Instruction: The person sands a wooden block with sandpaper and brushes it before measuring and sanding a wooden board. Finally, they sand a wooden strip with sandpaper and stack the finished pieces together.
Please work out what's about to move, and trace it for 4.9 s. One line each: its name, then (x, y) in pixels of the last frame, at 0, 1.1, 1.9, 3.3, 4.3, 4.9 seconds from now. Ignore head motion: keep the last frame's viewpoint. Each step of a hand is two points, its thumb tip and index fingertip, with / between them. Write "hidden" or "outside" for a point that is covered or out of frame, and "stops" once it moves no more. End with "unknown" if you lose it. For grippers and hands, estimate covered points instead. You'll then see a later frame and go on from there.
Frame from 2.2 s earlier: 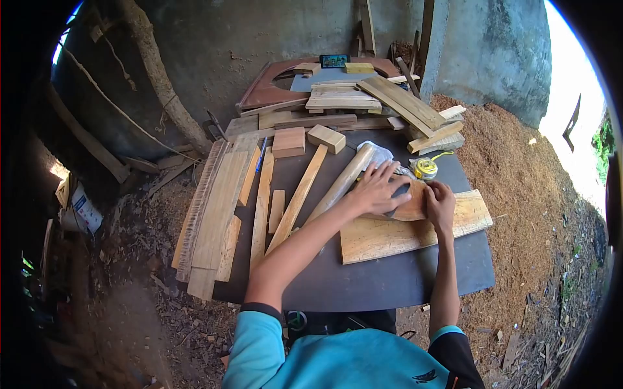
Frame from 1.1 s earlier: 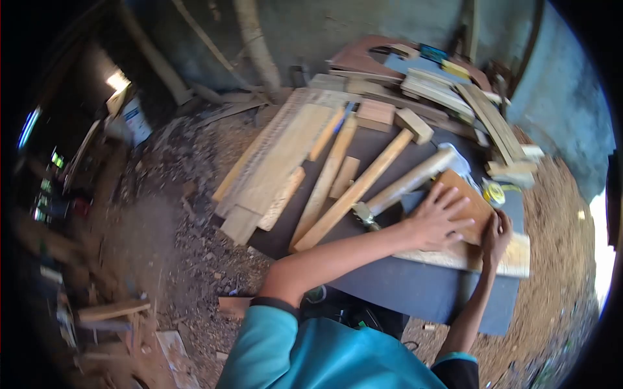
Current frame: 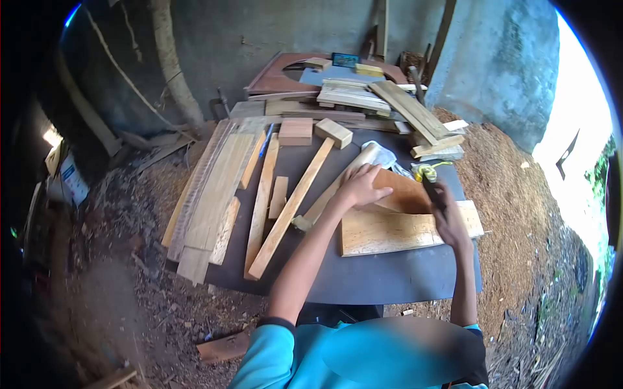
wedge-shaped wooden block: (399, 193) (397, 198) (393, 202) (401, 198) (394, 202) (393, 206)
dark sandpaper sheet: (433, 194) (404, 227) (428, 194) (373, 214) (409, 215) (431, 189)
left hand: (389, 191)/(378, 162) (380, 241)/(358, 179) (380, 242)/(356, 182) (379, 242)/(356, 183) stops
right hand: (434, 213)/(430, 189) (403, 247)/(388, 228) (427, 219)/(411, 198) (394, 219)/(371, 205) (413, 233)/(410, 204) (442, 206)/(444, 175)

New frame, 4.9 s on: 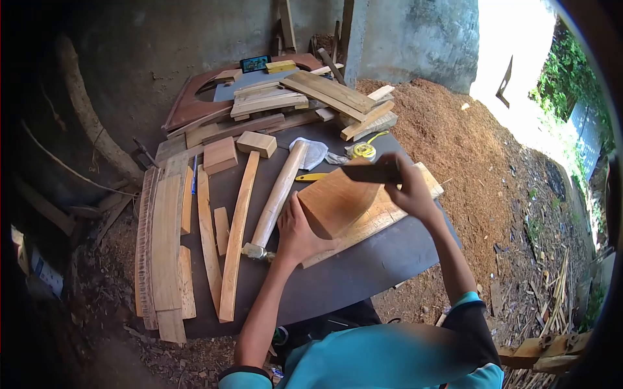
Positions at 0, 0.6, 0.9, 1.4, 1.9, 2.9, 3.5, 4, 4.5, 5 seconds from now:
wedge-shaped wooden block: (337, 200) (344, 210) (350, 208) (347, 209) (341, 208) (346, 212) (340, 214) (361, 202) (362, 203) (346, 206)
dark sandpaper sheet: (370, 172) (254, 151) stops
yellow-handled paintbrush: (311, 177) (314, 177) (337, 135) (385, 160) (361, 202) (312, 182) (326, 187) (305, 195) (314, 200) (354, 214)
right hand: (388, 185)/(379, 153) (331, 186)/(326, 175) (338, 137)/(339, 135) (383, 153)/(388, 148) (369, 186)/(372, 182) (311, 190)/(314, 182) (321, 199)/(322, 185) (315, 198)/(316, 193) (309, 199)/(316, 198) (336, 210)/(346, 210)

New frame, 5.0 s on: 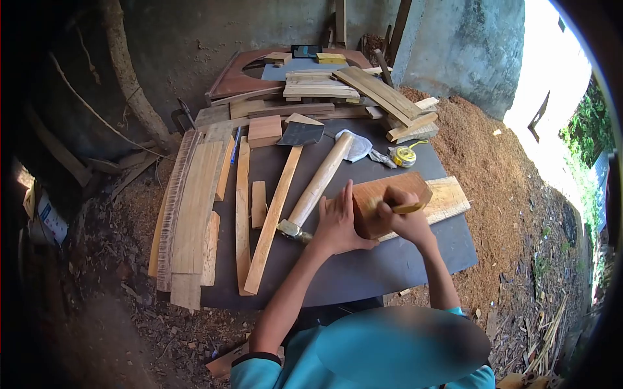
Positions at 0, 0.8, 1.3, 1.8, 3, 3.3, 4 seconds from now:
wedge-shaped wooden block: (387, 201) (382, 206) (382, 188) (416, 172) (402, 184) (400, 179) (376, 186)
yellow-handled paintbrush: (401, 208) (407, 176) (441, 196) (470, 154) (432, 201) (454, 175) (436, 211)
left hand: (374, 244)/(349, 181) (376, 244)/(348, 181) (396, 226)/(385, 141) (438, 212)/(422, 126) (423, 186)/(430, 167) (413, 173)/(408, 133) (342, 165)/(364, 144)
right hand: (380, 203)/(389, 205) (390, 164)/(380, 171) (425, 190)/(421, 191) (459, 138)/(452, 141) (426, 188)/(425, 199) (457, 161)/(448, 165) (431, 199)/(425, 200)

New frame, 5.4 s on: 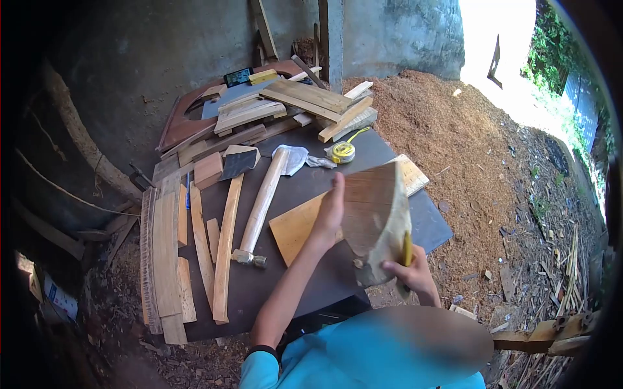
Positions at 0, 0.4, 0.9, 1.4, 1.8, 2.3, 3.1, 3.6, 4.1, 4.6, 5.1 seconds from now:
wedge-shaped wooden block: (376, 222) (466, 236) (380, 260) (367, 245) (367, 245) (367, 245) (367, 249) (373, 218) (368, 152) (357, 133) (354, 140)
yellow-handled paintbrush: (406, 259) (466, 286) (425, 269) (438, 194) (394, 163) (359, 141) (386, 224) (379, 207) (389, 165) (373, 158) (379, 255)
wide wooden board: (331, 216) (354, 217) (341, 261) stops
yellow tape measure: (342, 153) (342, 153) (342, 153) (342, 153) (306, 149) (317, 152) (325, 161) (327, 167) (326, 166) (327, 164) (315, 160)
left hand: (334, 172)/(352, 182) (373, 236)/(357, 202) (315, 227)/(322, 225) (353, 165)/(330, 146) (313, 150)/(308, 147) (329, 155)/(315, 147) (337, 171)/(318, 155) (335, 179)/(318, 159) (334, 176)/(317, 159) (336, 174)/(317, 155) (343, 147)/(334, 134)
right hand: (382, 266)/(385, 246) (476, 262)/(467, 260) (413, 278)/(408, 280) (441, 162)/(435, 170) (390, 120)/(392, 121) (361, 129)/(362, 132) (370, 241)/(377, 202) (360, 224)/(382, 187) (358, 160)/(384, 142) (345, 151)/(377, 130) (370, 291)/(362, 246)

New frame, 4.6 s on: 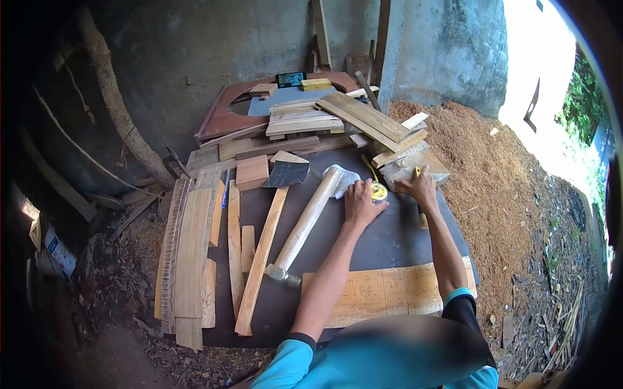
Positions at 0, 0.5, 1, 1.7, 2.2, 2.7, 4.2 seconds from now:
yellow-handled paintbrush: (421, 194) (419, 290) (408, 272) (392, 246) (439, 205) (418, 242) (362, 211)
wide wooden board: (389, 294) (378, 294) (371, 291) (366, 257) (371, 248) (374, 264) (374, 264)
yellow tape measure: (377, 192) (365, 185) (365, 185) (365, 185) (365, 185) (365, 185) (393, 170)
wooden strip with dark saw marks: (171, 251) (171, 251) (171, 239) (151, 207) (385, 237) (355, 279) (377, 257)
hammer with pale wooden handle: (307, 222) (307, 222) (307, 222) (307, 222) (307, 222) (306, 219) (291, 203)
long narrow wooden stick: (260, 259) (260, 259) (260, 259) (260, 259) (260, 259) (252, 248) (245, 231)
left hand: (385, 204)/(370, 182) (406, 184)/(401, 169) (189, 238)/(164, 222) (155, 244)/(151, 242) (370, 273)/(357, 259) (290, 253)/(271, 242) (345, 293)/(340, 275)
right hand: (397, 182)/(430, 167) (400, 326)/(403, 283) (402, 316)/(386, 269) (396, 268)/(371, 234) (431, 213)/(435, 210) (410, 254)/(410, 229) (385, 178)/(394, 166)

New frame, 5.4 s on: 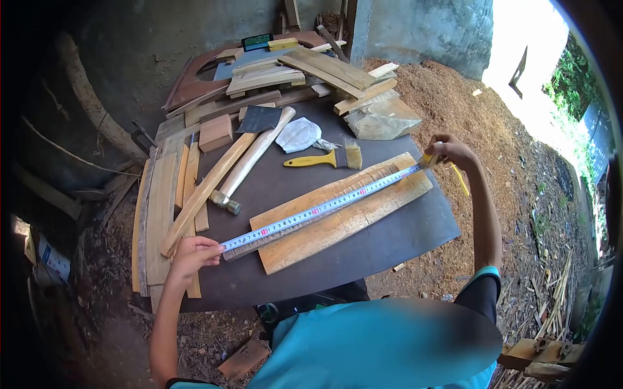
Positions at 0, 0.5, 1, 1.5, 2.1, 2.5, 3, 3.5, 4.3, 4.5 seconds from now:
yellow tape measure: (431, 157) (414, 160) (411, 163) (412, 163) (437, 181) (363, 253) (350, 275) (368, 258) (362, 226) (356, 228)
wooden strip with dark saw marks: (326, 213) (326, 213) (326, 213) (326, 213) (326, 213) (326, 213) (326, 213) (317, 206) (292, 174) (291, 176)
left hand: (221, 248)/(220, 247) (227, 252)/(223, 251) (230, 254)/(226, 253) (230, 253)/(226, 253) (249, 138)/(251, 132) (310, 190)/(311, 186) (324, 183)/(326, 174) (317, 218)/(305, 199) (273, 188)/(280, 203) (270, 194)/(278, 207)
right hand: (430, 150)/(429, 151) (408, 159)/(411, 156) (407, 163)/(408, 155) (407, 162)/(410, 155) (425, 193)/(436, 167) (359, 267)/(368, 239) (363, 272)/(338, 244) (358, 239)/(349, 237) (353, 237)/(345, 214) (347, 239)/(342, 222)

